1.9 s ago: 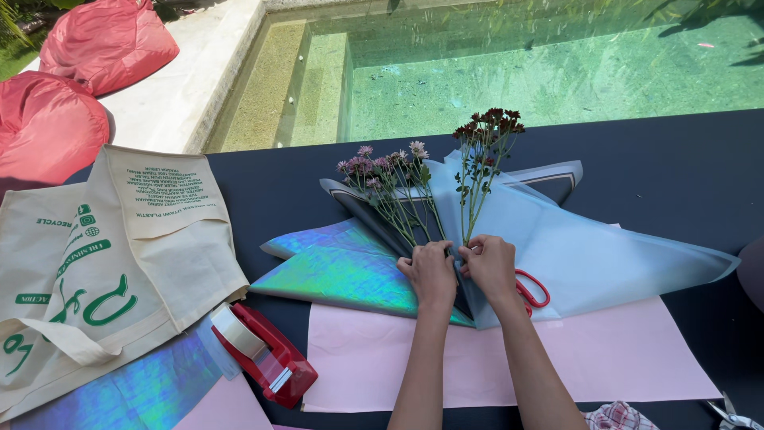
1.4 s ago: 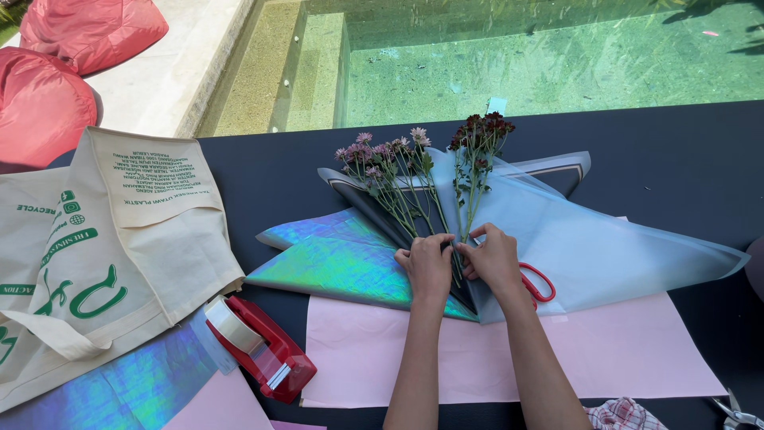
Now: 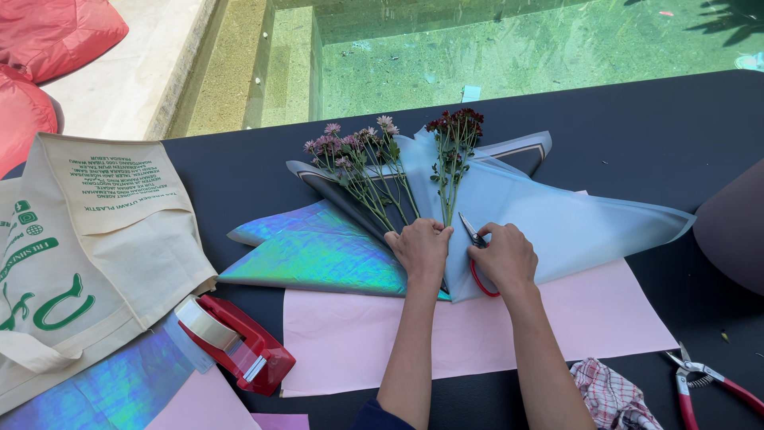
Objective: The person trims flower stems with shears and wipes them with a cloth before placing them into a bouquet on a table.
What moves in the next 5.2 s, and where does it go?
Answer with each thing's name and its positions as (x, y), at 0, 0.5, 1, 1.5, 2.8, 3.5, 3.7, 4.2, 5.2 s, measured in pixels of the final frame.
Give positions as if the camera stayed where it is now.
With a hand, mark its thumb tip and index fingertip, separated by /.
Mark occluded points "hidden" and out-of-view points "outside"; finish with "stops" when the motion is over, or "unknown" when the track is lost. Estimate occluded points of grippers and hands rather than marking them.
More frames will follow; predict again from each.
left hand: (447, 229)/(443, 229) (452, 222)/(446, 223) (454, 222)/(449, 221) (452, 219)/(450, 221) outside outside outside outside outside
right hand: (469, 245)/(485, 234) (471, 245)/(484, 234) (472, 247)/(483, 236) (474, 245)/(484, 234) outside outside outside outside outside

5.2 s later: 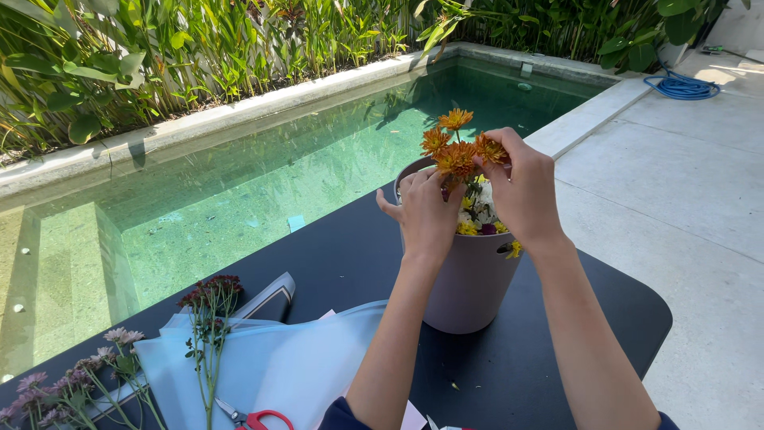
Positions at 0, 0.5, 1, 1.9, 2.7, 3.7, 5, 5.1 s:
orange flower stem: (462, 158) (437, 119) (379, 198) outside outside outside outside outside
left hand: (462, 183)/(450, 180) (433, 136)/(430, 130) (368, 204)/(344, 186) (427, 426)/(422, 396) outside outside outside outside
right hand: (483, 155)/(481, 139) (461, 189)/(463, 170) (449, 187)/(448, 188) (442, 423)/(440, 424) outside outside outside outside

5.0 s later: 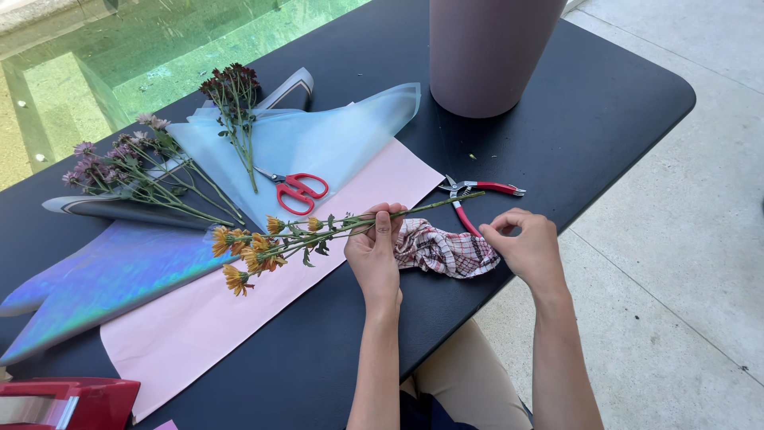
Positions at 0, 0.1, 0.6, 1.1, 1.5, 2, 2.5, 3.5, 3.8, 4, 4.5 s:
orange flower stem: (332, 231) (322, 232) (311, 228) (298, 234) (423, 212) (482, 222) (483, 227) (283, 237) (241, 252) (244, 251) (272, 230)
red-handled pruning shears: (468, 195) (468, 195) (465, 190) (489, 191) (600, 261) (651, 296) (646, 299) (480, 202) (463, 209) (470, 213) (470, 213)
red and white checked cloth: (444, 250) (444, 250) (444, 250) (444, 250) (444, 250) (444, 250) (444, 250) (444, 250) (444, 250) (404, 249) (417, 238)
left hand: (382, 211)/(390, 205) (373, 212)/(379, 206) (359, 207)/(365, 202) (348, 210)/(353, 205) (478, 207)/(486, 206) (540, 228)/(548, 228) (543, 233)/(550, 234) (342, 212)/(349, 208) (299, 221)/(307, 216) (300, 220)/(308, 216) (332, 222)/(342, 221)
right hand: (480, 229)/(486, 235) (491, 261)/(483, 228) (455, 221)/(481, 177) (484, 219)/(496, 191) (588, 274)/(575, 263) (635, 308)/(617, 302) (633, 311)/(612, 312) (466, 207)/(493, 196) (442, 220)/(478, 196) (400, 247)/(395, 215) (434, 191)/(399, 210)

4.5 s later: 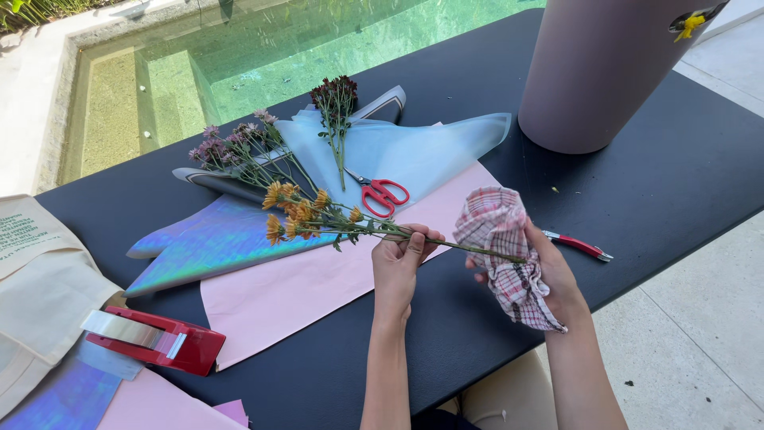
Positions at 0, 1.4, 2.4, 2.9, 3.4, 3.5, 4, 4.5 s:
orange flower stem: (364, 227) (396, 173) (367, 183) (388, 172) (354, 146) (342, 128) (306, 109) (301, 133)
red and white checked cloth: (506, 257) (478, 284) (460, 304) (471, 289) (530, 317) stops
left hand: (420, 229)/(427, 230) (442, 228)/(450, 233) (407, 224)/(416, 220) (410, 217)/(423, 210) (388, 186)/(398, 179) (373, 174)/(384, 168) (329, 163)/(327, 162) (328, 173)/(331, 179)
right hand: (522, 216)/(483, 229) (454, 252)/(440, 236) (448, 287)/(450, 306) (453, 290)/(449, 268) (418, 240)/(412, 237) (391, 227)/(393, 230) (329, 177)/(333, 180) (345, 174)/(348, 164)

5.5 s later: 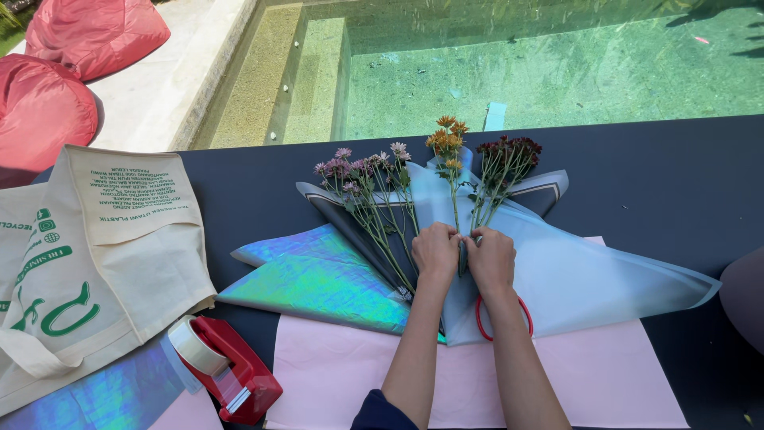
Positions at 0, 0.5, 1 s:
left hand: (457, 236)/(456, 239) (457, 242)/(456, 238) (430, 238)/(434, 236)
right hand: (467, 239)/(472, 237) (473, 245)/(478, 239) (474, 259)/(479, 250)

